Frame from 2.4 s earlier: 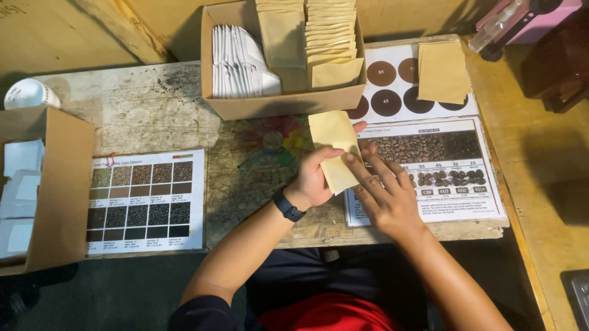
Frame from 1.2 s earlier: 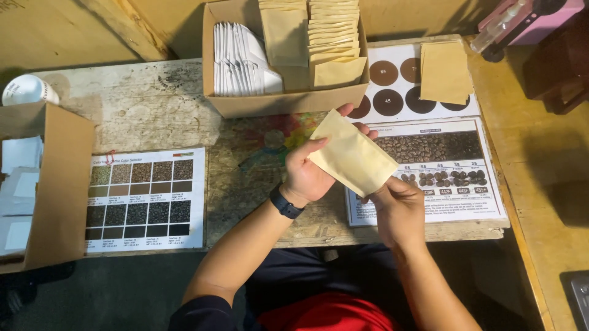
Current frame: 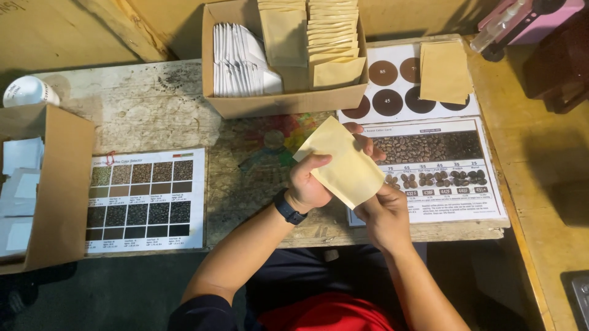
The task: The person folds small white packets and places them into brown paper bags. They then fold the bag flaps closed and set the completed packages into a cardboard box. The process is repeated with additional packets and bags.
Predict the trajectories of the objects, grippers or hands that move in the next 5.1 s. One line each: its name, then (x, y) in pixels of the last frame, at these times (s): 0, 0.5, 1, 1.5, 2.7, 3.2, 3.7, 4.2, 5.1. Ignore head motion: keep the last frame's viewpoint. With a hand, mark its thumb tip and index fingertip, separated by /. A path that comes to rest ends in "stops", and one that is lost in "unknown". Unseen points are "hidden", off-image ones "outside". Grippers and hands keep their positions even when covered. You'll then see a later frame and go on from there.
brown paper bag: (341, 162) (351, 171) (352, 173) (355, 174) (386, 143) (388, 135) (389, 136) (366, 150) (370, 158)
left hand: (327, 164)/(359, 129) (343, 173)/(376, 141) (362, 176)/(388, 153) (364, 186)/(394, 156) (385, 160)/(377, 148) (380, 164)/(375, 150) (370, 151)/(366, 141) (358, 141)/(353, 145) (368, 153)/(365, 161)
right hand: (361, 186)/(354, 181) (360, 193)/(360, 192) (355, 189)/(352, 194) (363, 187)/(357, 196) (395, 148)/(426, 126) (400, 147)/(408, 149) (402, 134)/(399, 133) (363, 158)/(365, 161) (387, 152)/(379, 165)

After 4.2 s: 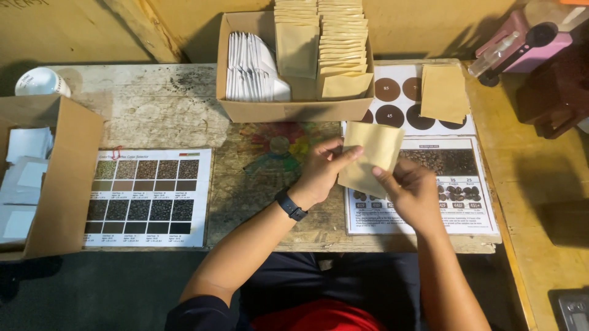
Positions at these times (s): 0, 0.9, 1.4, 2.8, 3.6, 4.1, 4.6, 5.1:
brown paper bag: (370, 158) (373, 166) (392, 151) (396, 141) (373, 121) (313, 22) (301, 51) (290, 53)
left hand: (363, 149)/(357, 152) (373, 160)/(369, 168) (377, 166)/(356, 184) (367, 159)/(363, 166) (348, 147)/(321, 156) (269, 96)/(261, 89) (260, 96)/(258, 89) (255, 95)/(251, 89)
right hand: (368, 165)/(369, 168) (389, 162)/(381, 174) (395, 158)/(389, 161) (379, 170)/(374, 179) (382, 116)/(393, 95) (318, 7)/outside (304, 38)/(301, 24) (292, 32)/(283, 23)

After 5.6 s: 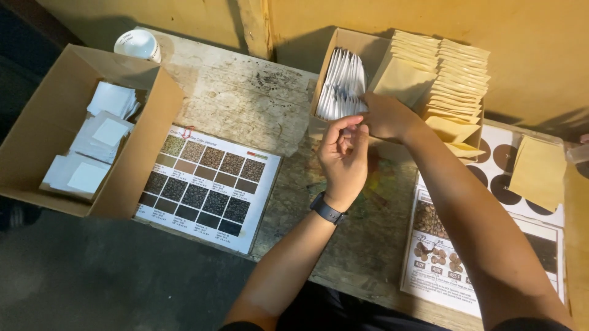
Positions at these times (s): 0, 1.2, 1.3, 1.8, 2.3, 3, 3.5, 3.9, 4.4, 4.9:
small white packet: hidden (464, 185) (466, 198) (460, 205) (451, 215) (445, 218) (465, 198) (451, 216) (460, 209) (453, 207)
left hand: (362, 129)/(360, 120) (444, 190)/(439, 189) (449, 201)/(439, 200) (451, 200)/(443, 204) (452, 202)/(447, 205) (453, 200)/(448, 199) (440, 195)/(440, 192) (445, 193)/(447, 194) (448, 201)/(448, 199) (439, 192)/(441, 190)
right hand: (351, 120)/(359, 105) (479, 182)/(479, 164) (464, 192)/(462, 181) (455, 203)/(452, 199) (451, 209)/(446, 210) (442, 217)/(440, 216) (469, 192)/(464, 193) (448, 215)/(447, 210) (461, 198)/(458, 200) (456, 200)/(456, 204)

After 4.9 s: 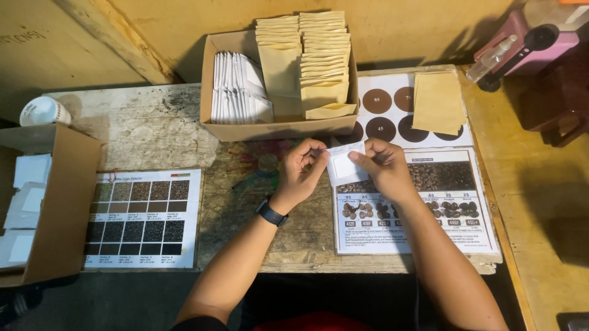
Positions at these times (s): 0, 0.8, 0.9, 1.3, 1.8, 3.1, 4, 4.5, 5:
small white packet: (347, 164) (351, 159) (350, 159) (329, 174) (344, 158) (346, 167) (337, 179) (345, 167) (344, 170)
left hand: (327, 154)/(328, 153) (332, 159)/(332, 158) (332, 160)/(331, 158) (331, 157)/(331, 157) (330, 157)/(330, 156) (328, 160)/(328, 160) (338, 163)/(335, 163) (331, 160)/(330, 157) (328, 159)/(328, 157)
right hand: (351, 156)/(352, 159) (352, 154)/(350, 154) (349, 154)/(348, 155) (338, 173)/(333, 173) (348, 154)/(345, 156) (339, 164)/(336, 167) (336, 176)/(335, 178) (346, 160)/(345, 164) (347, 160)/(341, 164)

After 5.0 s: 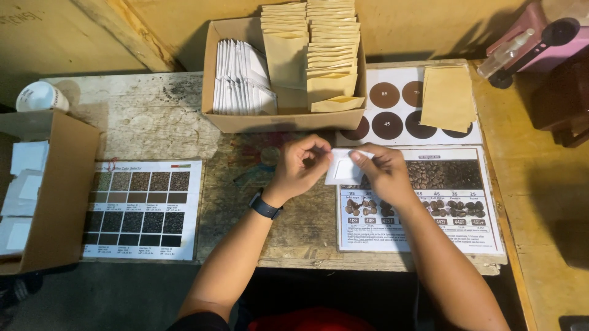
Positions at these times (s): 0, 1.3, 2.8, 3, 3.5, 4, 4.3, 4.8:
small white packet: (348, 166) (345, 166) (350, 162) (348, 160) (360, 148) (345, 172) (342, 181) (349, 167)
right hand: (352, 156)/(345, 160) (350, 159)/(346, 165) (345, 155)/(341, 162) (343, 162)/(341, 170) (351, 153)/(346, 148) (343, 176)/(338, 176) (336, 176)/(331, 177) (347, 157)/(343, 166)

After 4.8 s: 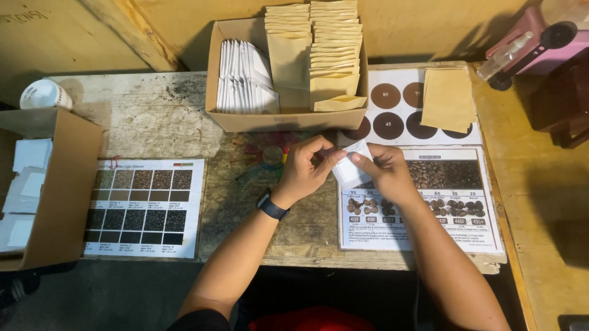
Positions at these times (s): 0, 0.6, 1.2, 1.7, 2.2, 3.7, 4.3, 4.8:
small white packet: (352, 165) (355, 164) (364, 167) (366, 150) (383, 152) (381, 172) stops
brown paper bag: (448, 99) (448, 99) (448, 99) (448, 99) (448, 99) (351, 196) (349, 206) (358, 196)
left hand: (343, 150)/(336, 159) (343, 152)/(336, 159) (350, 160)/(339, 177) (354, 167)/(344, 178) (345, 162)/(347, 170) (364, 196)/(370, 156) (351, 218)/(361, 182) (336, 201)/(367, 161)
right hand: (349, 156)/(346, 165) (354, 151)/(349, 161) (367, 148)/(366, 161) (359, 147)/(358, 152) (376, 145)/(377, 147) (347, 202)/(346, 203) (345, 206)/(349, 208) (366, 202)/(366, 205)

